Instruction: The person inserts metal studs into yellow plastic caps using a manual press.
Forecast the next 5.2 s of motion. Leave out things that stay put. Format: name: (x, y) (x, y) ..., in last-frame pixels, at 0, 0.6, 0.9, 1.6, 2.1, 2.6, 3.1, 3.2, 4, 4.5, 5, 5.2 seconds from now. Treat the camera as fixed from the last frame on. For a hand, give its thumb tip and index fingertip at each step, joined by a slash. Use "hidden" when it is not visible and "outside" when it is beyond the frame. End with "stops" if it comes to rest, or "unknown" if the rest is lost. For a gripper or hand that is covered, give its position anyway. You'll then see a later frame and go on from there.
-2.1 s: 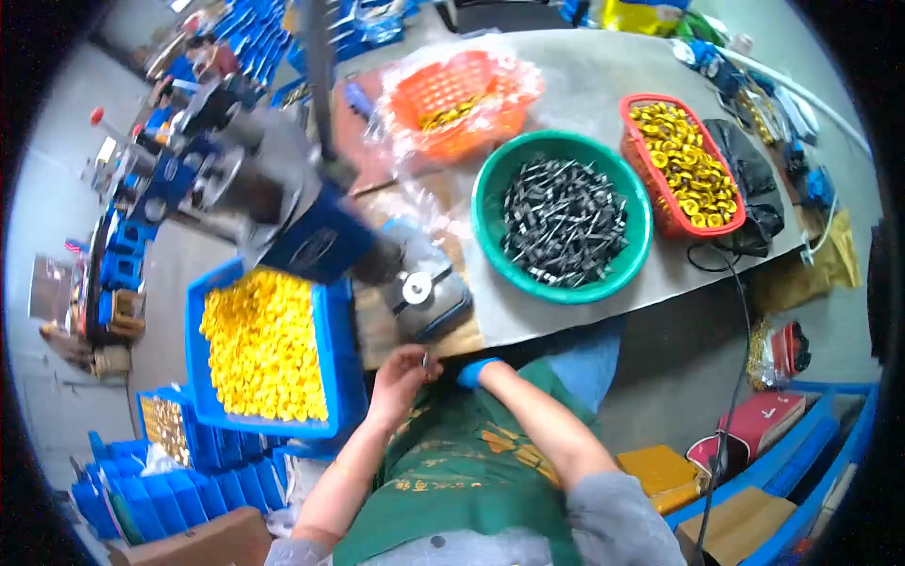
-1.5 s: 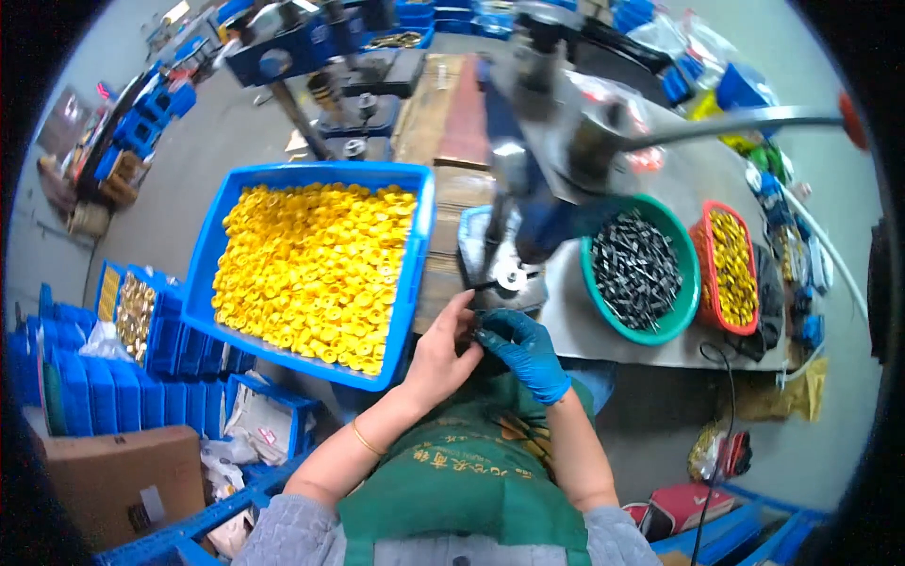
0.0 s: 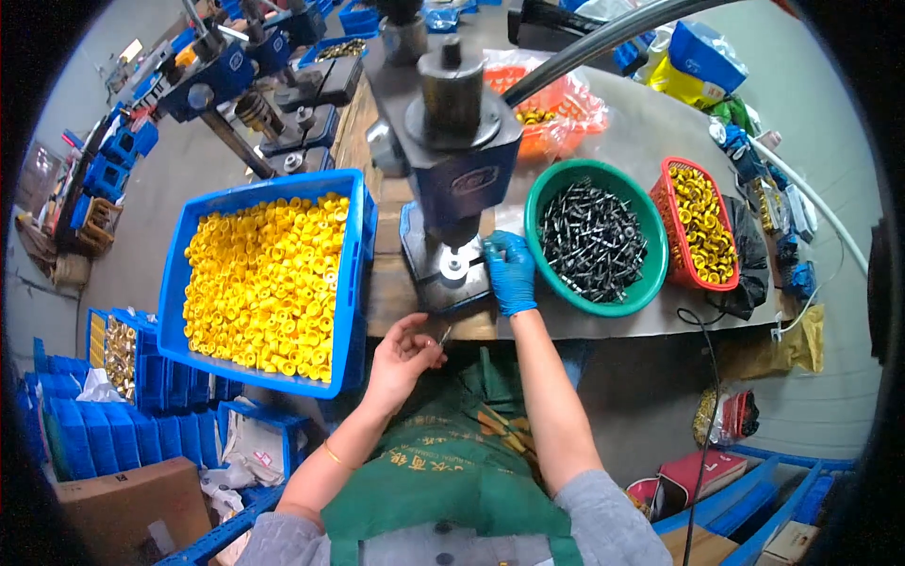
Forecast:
small clear plastic bag: (491, 255) (450, 302) (447, 313) (417, 306) (382, 248) (382, 235) stops
black-headed metal stud: (444, 338) (452, 348) (449, 357) (422, 351) (390, 347) (368, 341) (412, 326) (415, 329) (466, 306) (478, 310) (426, 310) (435, 304)
left hand: (437, 350)/(426, 319) (446, 354)/(432, 322) (444, 362)/(430, 330) (413, 365)/(408, 337) (381, 365)/(377, 339) (360, 357)/(355, 333) (404, 341)/(379, 307) (408, 346)/(384, 311) (299, 303)/(303, 282) (297, 290)/(291, 272) (329, 304)/(325, 283) (376, 320)/(370, 297)
right hand: (488, 247)/(493, 241) (466, 335)/(449, 325) (459, 342)/(454, 339) (436, 309)/(431, 299) (396, 275)/(385, 254) (404, 271)/(395, 265) (420, 343)/(412, 310) (423, 346)/(414, 316) (480, 308)/(456, 298) (489, 314)/(469, 304) (438, 310)/(417, 307) (445, 306)/(424, 300)

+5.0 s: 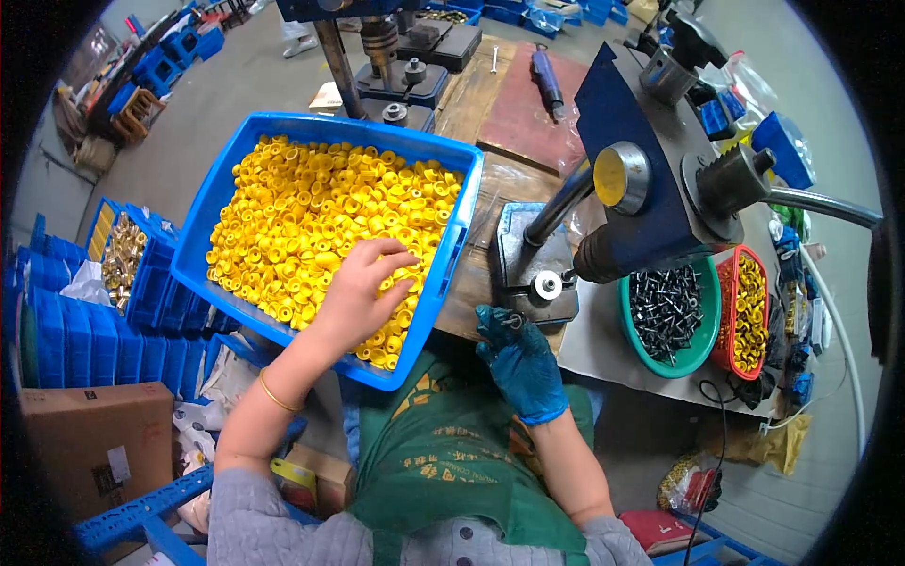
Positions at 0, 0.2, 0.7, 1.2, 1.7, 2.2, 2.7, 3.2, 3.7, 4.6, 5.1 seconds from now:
black-headed metal stud: (511, 321) (519, 317) (541, 329) (545, 335) (540, 329) (551, 337) (559, 338) (597, 304) (608, 310) (574, 281) (551, 280)
handful of yellow plastic caps: hidden hidden hidden hidden hidden (320, 258) (353, 243) (454, 263) (538, 281) (534, 280) (491, 311)
left hand: (408, 285)/(412, 262) (464, 320)/(467, 295) (372, 272)/(370, 274) (287, 228)/(296, 213) (327, 266)/(335, 254) (327, 269)/(323, 259) (340, 230)/(358, 215) (513, 288)/(514, 274) (542, 290)/(544, 269) (541, 292)/(544, 263) (513, 320)/(504, 296)
right hand: (523, 325)/(502, 316) (528, 322)/(510, 310) (547, 335)/(533, 311) (552, 342)/(536, 325) (524, 343)/(518, 318) (558, 341)/(541, 329) (569, 341)/(553, 328) (614, 314)/(597, 299) (621, 314)/(602, 300) (568, 288)/(577, 267) (543, 287)/(554, 280)

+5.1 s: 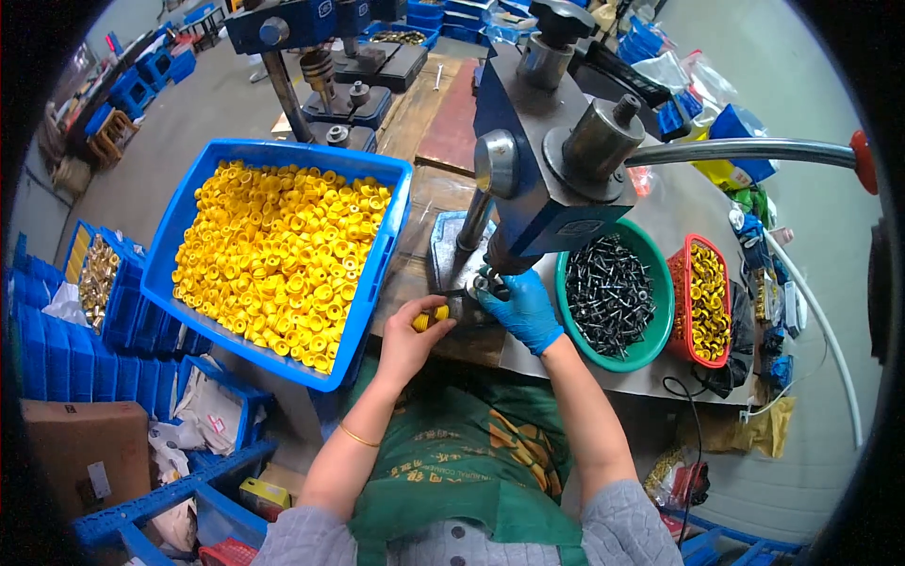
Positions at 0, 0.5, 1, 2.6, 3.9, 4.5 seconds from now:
metal press lever with red knob: (749, 149) (749, 149) (624, 303) (745, 143) (745, 143) (730, 253)
handful of yellow plastic caps: (430, 317) (431, 330) (429, 309) (471, 289) (427, 296) (455, 285)
left hand: (452, 325)/(442, 302) (451, 336)/(444, 318) (450, 300)/(452, 291) (483, 296)/(480, 273) (440, 294)/(436, 289) (453, 286)/(459, 276)
right hand: (481, 291)/(492, 283) (654, 182)/(653, 149) (622, 387)/(637, 321) (501, 295)/(514, 270) (784, 165)/(775, 118) (784, 337)/(796, 249)

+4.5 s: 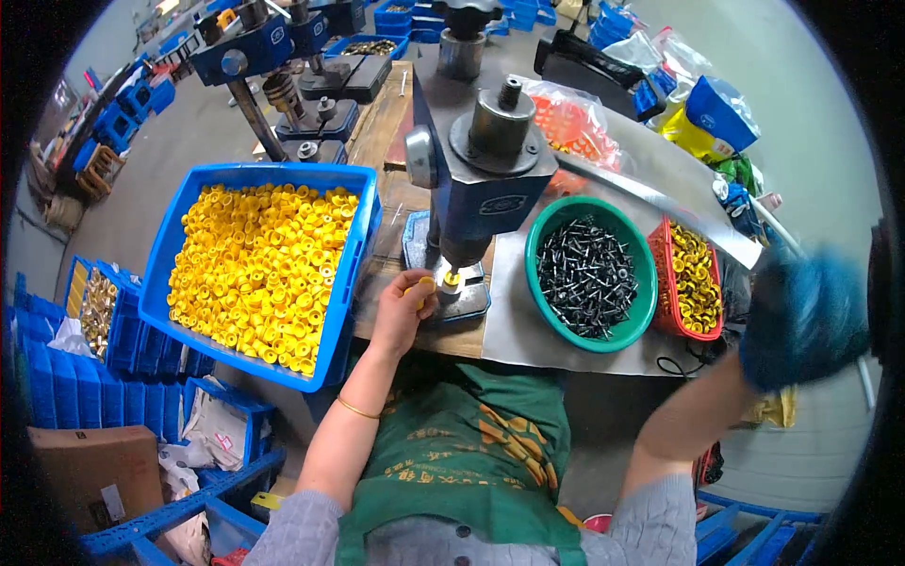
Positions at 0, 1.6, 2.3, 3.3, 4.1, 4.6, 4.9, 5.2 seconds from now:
metal press lever with red knob: (672, 209) (682, 96) (682, 96) (682, 96) (682, 96) (682, 96) (686, 109) (586, 270)
handful of yellow plastic caps: (424, 284) (397, 304) (411, 317) (414, 307) (418, 286) (407, 295) (416, 297) (407, 295)
black-headed metal stud: hidden hidden (446, 280) (446, 280) (465, 279) (451, 277) (445, 282) (445, 282)
yellow plastic cap: hidden (446, 283) (446, 283) hidden (465, 279) (450, 276) stops
left hand: (422, 285)/(427, 275) (386, 291)/(399, 280) (408, 306)/(416, 295) (420, 296)/(421, 286) (437, 293)/(429, 276) (427, 299)/(418, 284) (434, 299)/(426, 286) (429, 292)/(427, 281)
right hand: (751, 292)/(751, 195) (531, 275)/(533, 269) (508, 226)/(505, 207) (508, 243)/(506, 217) (465, 290)/(471, 269) (449, 289)/(450, 267) (771, 186)/(765, 144) (630, 381)/(635, 288)

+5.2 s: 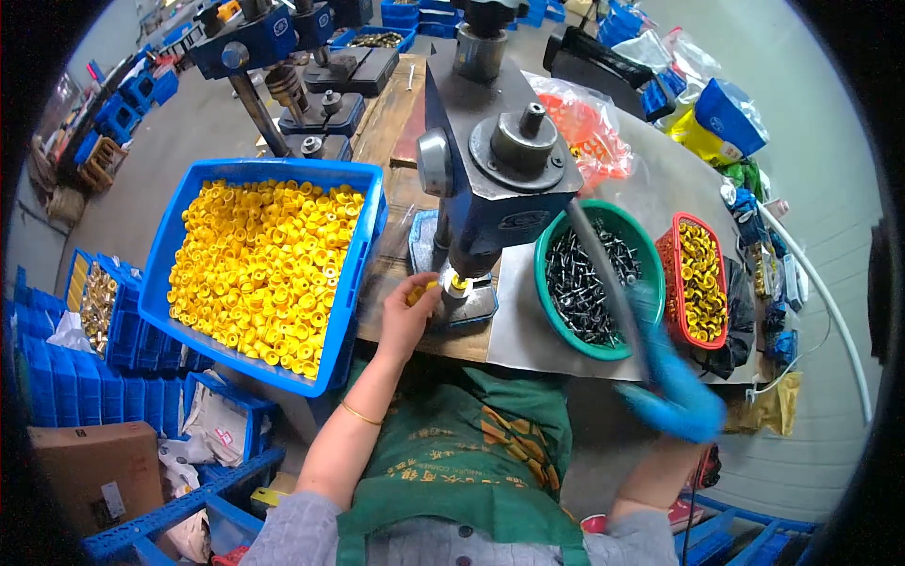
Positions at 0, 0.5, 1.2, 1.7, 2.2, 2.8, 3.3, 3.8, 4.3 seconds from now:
metal press lever with red knob: (611, 283) (715, 105) (715, 105) (715, 105) (715, 105) (715, 105) (633, 282) (715, 105) (715, 105)
handful of yellow plastic caps: (420, 293) (416, 290) (422, 299) (426, 305) (414, 306) (423, 316) (434, 311) (427, 296) (450, 284)
left hand: (443, 291)/(441, 279) (438, 285)/(437, 273) (449, 290)/(449, 281) (422, 292)/(428, 277) (416, 302)/(421, 285) (420, 302)/(427, 290) (428, 297)/(433, 289) (433, 295)/(433, 285) (461, 291)/(455, 275)
right hand: (645, 397)/(657, 302) (524, 254)/(518, 241) (568, 183)/(569, 169) (561, 277)/(561, 272) (475, 278)/(479, 276) (487, 274)/(488, 258) (659, 360)/(679, 292) (558, 228)/(553, 211) (490, 278)/(499, 254)

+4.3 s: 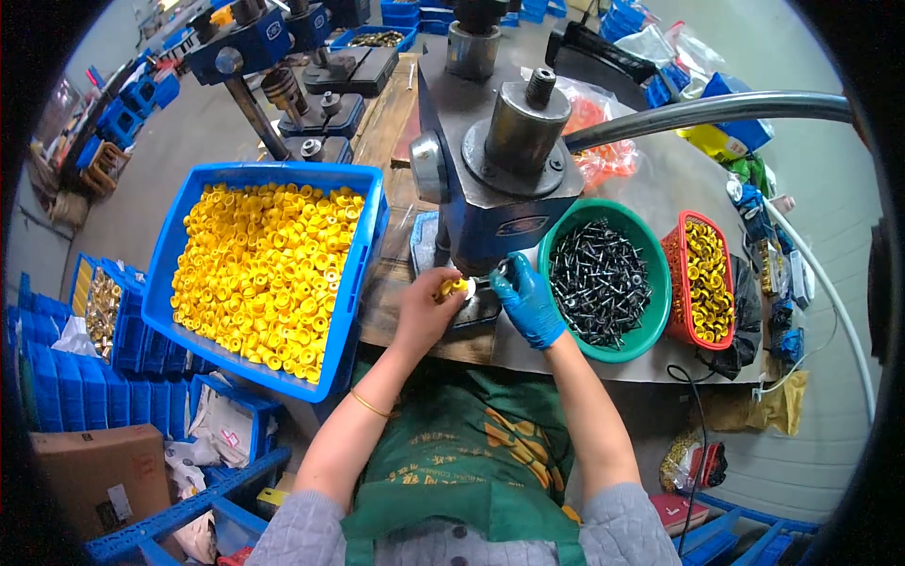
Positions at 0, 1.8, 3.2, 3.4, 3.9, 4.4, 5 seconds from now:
metal press lever with red knob: (714, 108) (714, 108) (714, 108) (714, 108) (714, 108) (714, 108) (655, 243)
handful of yellow plastic caps: (450, 287) hidden (421, 313) (415, 303) hidden hidden hidden
black-headed metal stud: (489, 280) (458, 283) hidden hidden hidden hidden hidden
left hand: (461, 294)/(455, 278) (436, 285)/(436, 274) (422, 298)/(427, 286) (414, 297)/(421, 283) (416, 304)/(418, 294) (425, 303)/(427, 290) (435, 290)/(440, 282)
right hand: (490, 281)/(498, 256) (550, 232)/(548, 224) (567, 248)/(564, 248) (568, 243)/(561, 236) (466, 282)/(469, 278) (773, 125)/(760, 72) (802, 360)/(776, 286)

